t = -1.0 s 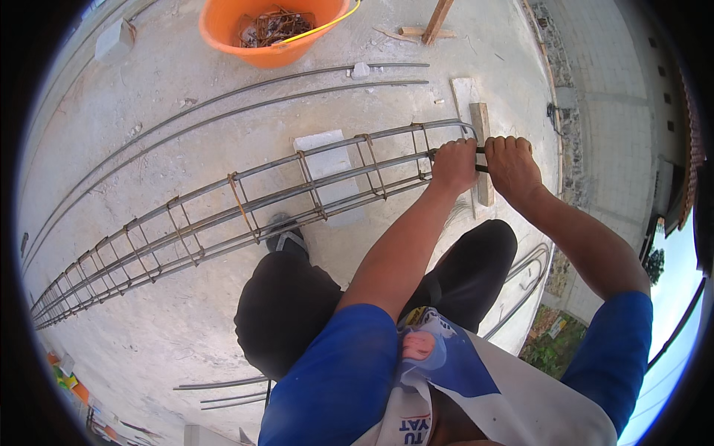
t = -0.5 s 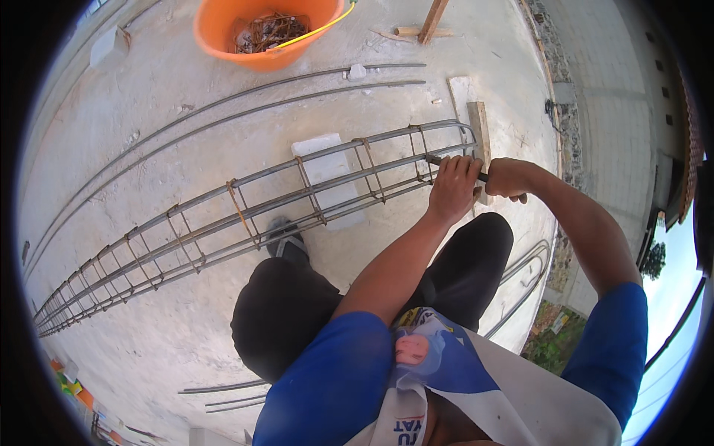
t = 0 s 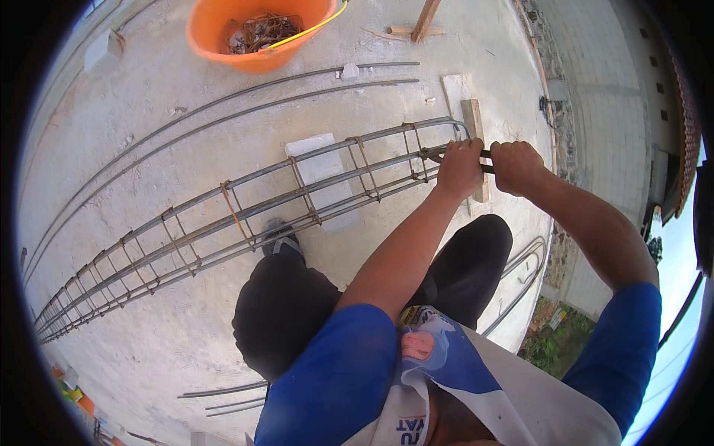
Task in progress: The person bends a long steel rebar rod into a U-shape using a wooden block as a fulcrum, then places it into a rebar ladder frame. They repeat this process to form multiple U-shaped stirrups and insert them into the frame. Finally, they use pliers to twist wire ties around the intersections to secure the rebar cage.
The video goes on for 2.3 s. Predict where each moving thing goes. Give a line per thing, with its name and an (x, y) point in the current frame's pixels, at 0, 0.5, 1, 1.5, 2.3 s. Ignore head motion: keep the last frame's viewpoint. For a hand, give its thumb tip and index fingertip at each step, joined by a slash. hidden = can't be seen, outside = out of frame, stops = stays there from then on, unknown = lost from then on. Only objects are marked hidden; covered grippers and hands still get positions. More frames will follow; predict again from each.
black-handled pliers: (460, 157) (456, 156) (464, 176) (436, 169) (448, 172)
bundle of thin tie wires: (430, 245) (430, 245) (430, 245) (430, 245) (443, 269)
left hand: (480, 169)/(479, 153) (474, 162)/(477, 151) (472, 187)/(485, 160) (466, 168)/(471, 151) (465, 189)/(466, 175)
right hand: (501, 172)/(504, 165) (500, 170)/(501, 164) (498, 202)/(499, 199) (458, 198)/(461, 181) (437, 280)/(440, 281)

